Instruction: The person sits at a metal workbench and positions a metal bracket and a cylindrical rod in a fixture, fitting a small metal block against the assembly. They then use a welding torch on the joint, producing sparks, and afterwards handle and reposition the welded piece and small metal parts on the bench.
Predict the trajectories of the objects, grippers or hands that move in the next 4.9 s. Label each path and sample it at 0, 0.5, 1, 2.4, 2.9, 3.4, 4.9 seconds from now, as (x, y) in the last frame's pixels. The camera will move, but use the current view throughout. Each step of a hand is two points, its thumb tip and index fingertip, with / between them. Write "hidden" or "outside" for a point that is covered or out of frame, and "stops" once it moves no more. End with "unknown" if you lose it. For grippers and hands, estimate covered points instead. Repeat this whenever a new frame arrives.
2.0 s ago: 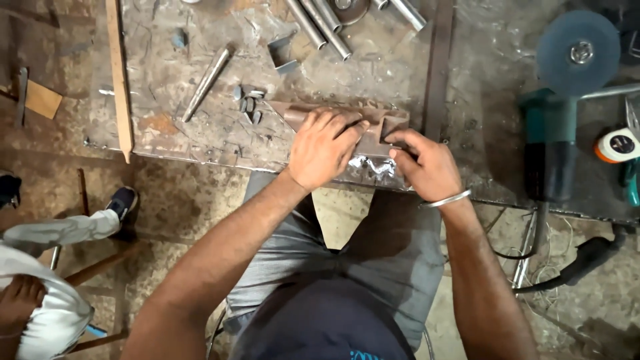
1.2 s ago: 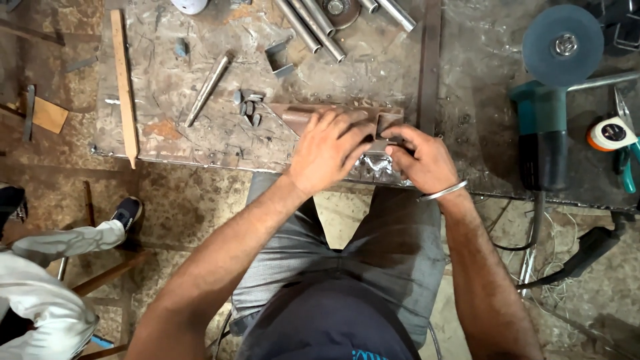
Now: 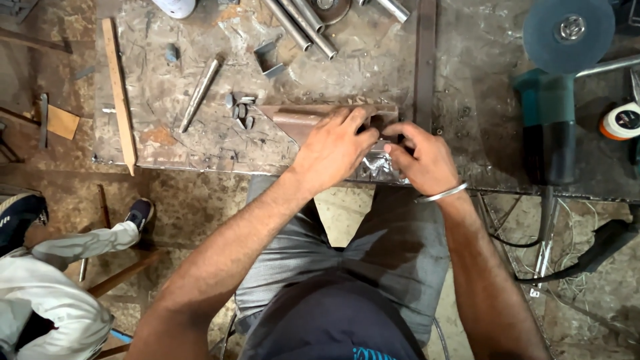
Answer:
rusty cylindrical metal rod: (314, 118) (318, 117) (312, 121) (316, 120) (322, 118) (329, 123) (330, 126)
rusty U-shaped metal bracket: (382, 124) (384, 124) (384, 125) (384, 125) (390, 123) (396, 122) (397, 124)
rusty angle-iron fixture with pointed end: (338, 118) (341, 117) (337, 115) (340, 119) (347, 114) (351, 117) (354, 118)
black welding torch: (610, 238) (610, 238) (610, 238) (618, 253) (594, 235) (567, 215) (523, 165)
left hand: (367, 146)/(370, 138) (367, 147)/(375, 134) (366, 151)/(372, 139) (373, 149)/(375, 139) (375, 150)/(382, 136) (382, 150)/(389, 137) (386, 152)/(391, 142)
right hand: (387, 147)/(388, 131) (389, 147)/(387, 132) (399, 152)/(402, 130) (595, 261)/(599, 262) unknown

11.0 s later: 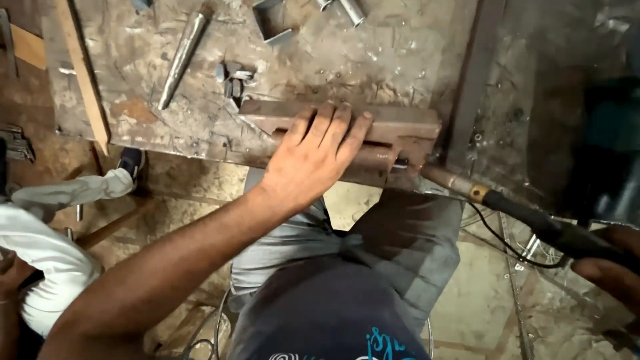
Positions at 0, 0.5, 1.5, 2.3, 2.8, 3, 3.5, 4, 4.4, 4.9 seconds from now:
black welding torch: (560, 233) (522, 196) (520, 191) (527, 188) (536, 192) (541, 192) (527, 187) (523, 177) (529, 181) (592, 222)
right hand: (566, 260)/(585, 254) (542, 229)/(566, 238) (533, 215)/(558, 224) (539, 216)/(562, 226) (556, 217)/(572, 230) (559, 216)/(576, 230) (539, 206)/(567, 223) (541, 198)/(558, 209) (537, 196)/(534, 198) unknown

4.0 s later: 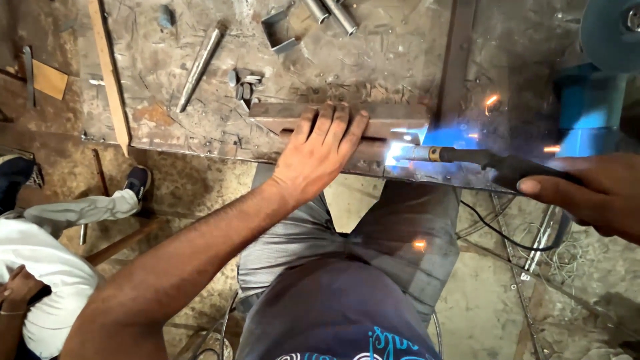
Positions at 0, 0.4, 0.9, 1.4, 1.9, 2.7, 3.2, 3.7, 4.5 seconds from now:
black welding torch: (510, 170) (514, 171) (585, 218) (628, 246) (581, 265) (534, 196) (529, 191) (531, 189) (560, 211)
left hand: (343, 149)/(360, 112) (342, 147)/(362, 109) (339, 147)/(360, 105) (334, 165)/(357, 111) (341, 156)/(359, 117) (345, 155)/(360, 114) (347, 161)/(365, 118) (345, 159)/(361, 119) (346, 151)/(360, 113)
right hand: (528, 186)/(547, 199) (523, 182)/(523, 189) unknown

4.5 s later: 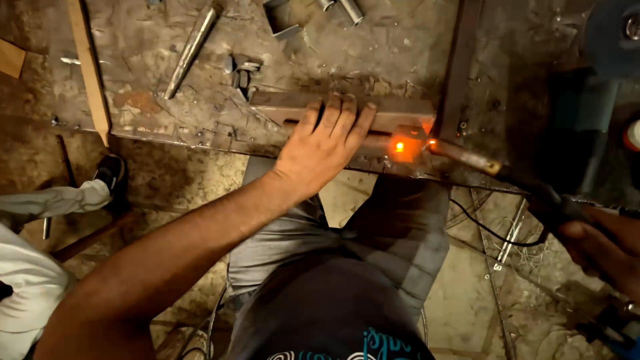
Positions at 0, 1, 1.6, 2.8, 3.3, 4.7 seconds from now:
rusty cylindrical metal rod: (364, 143) (366, 138) (366, 104) (374, 99) (364, 99) (351, 107)
rusty U-shaped metal bracket: (404, 141) (408, 139) (410, 108) (422, 104) (412, 102) (404, 117)
rusty angle-iron fixture with pointed end: (350, 117) (351, 113) (364, 99) (369, 109) (360, 108) (359, 100)
black welding torch: (548, 205) (532, 254) (618, 291) (577, 264) (589, 251) (597, 253)
left hand: (347, 141)/(365, 101) (347, 140)/(366, 99) (347, 144)/(373, 69) (376, 116)/(369, 91) (367, 117)/(360, 91) (335, 132)/(344, 81)
right hand: (566, 229)/(569, 241) (544, 274)/(541, 281) (633, 305)/(606, 281) (601, 269)/(578, 260) (616, 257)/(609, 248) (399, 168)/(434, 99)

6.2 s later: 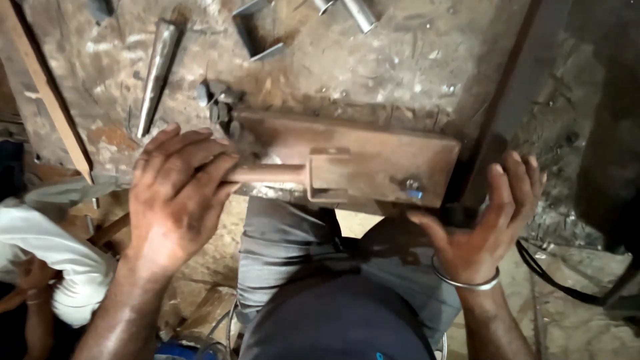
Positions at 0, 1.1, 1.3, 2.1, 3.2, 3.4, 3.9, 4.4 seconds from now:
rusty cylindrical metal rod: (255, 174) (287, 268) (294, 269) (306, 275) (326, 159) (330, 164) (332, 162) (340, 166)
rusty U-shaped metal bracket: (324, 175) (364, 293) (370, 299) (383, 302) (399, 176) (396, 180) (402, 178) (409, 180)
left hand: (242, 186)/(237, 159) (253, 275)/(253, 265) (262, 274)/(264, 262) (281, 279)/(280, 269) (315, 172)/(313, 140) (318, 176)/(321, 146) (321, 179)/(322, 140) (327, 180)/(327, 146)
right hand: (407, 218)/(494, 163) (366, 296)/(361, 275) (378, 298)/(361, 281) (367, 304)/(372, 294) (436, 246)/(461, 226) (423, 223)/(464, 193) (405, 210)/(466, 150) (407, 215)/(462, 147)

